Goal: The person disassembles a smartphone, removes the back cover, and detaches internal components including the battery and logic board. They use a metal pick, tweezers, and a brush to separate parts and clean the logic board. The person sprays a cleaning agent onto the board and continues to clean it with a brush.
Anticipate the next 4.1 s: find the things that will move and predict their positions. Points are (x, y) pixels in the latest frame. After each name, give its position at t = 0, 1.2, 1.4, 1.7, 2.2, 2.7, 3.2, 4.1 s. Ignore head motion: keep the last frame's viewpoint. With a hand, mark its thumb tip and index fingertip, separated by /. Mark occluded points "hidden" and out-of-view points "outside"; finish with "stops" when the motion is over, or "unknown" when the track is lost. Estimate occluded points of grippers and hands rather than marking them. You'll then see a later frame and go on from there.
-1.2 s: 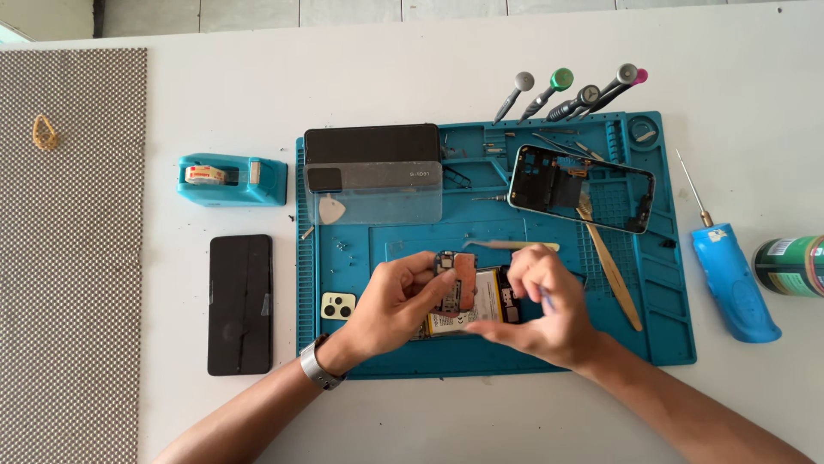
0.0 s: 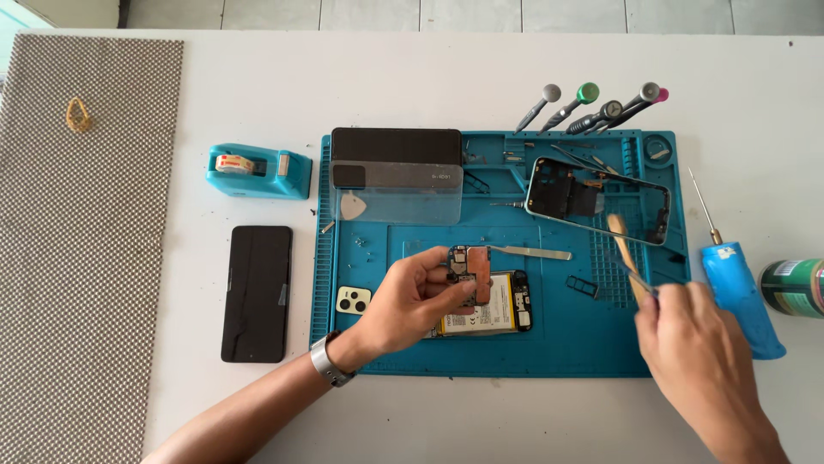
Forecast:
logic board with copper shielding: (470, 275) (503, 312) (504, 320) (496, 313) (499, 324) (493, 326) (504, 331) (498, 318)
wooden brush: (635, 275) (565, 339) (572, 346) (569, 357) (576, 363) (625, 337) (598, 338) (574, 327)
blue pry tool: (642, 284) (601, 357) (615, 371) (611, 379) (620, 392) (676, 373) (645, 374) (617, 342)
left hand: (470, 288)/(474, 277) (492, 336)/(510, 314) (489, 345)/(512, 314) (485, 343)/(505, 314) (483, 349)/(503, 323) (477, 348)/(502, 332) (483, 351)/(506, 332) (483, 337)/(503, 323)
right hand: (646, 303)/(666, 315) (582, 354)/(584, 353) (592, 364)/(589, 358) (590, 371)/(588, 364) (618, 376)/(611, 361) (668, 368)/(670, 351) (641, 367)/(637, 346) (601, 354)/(598, 346)

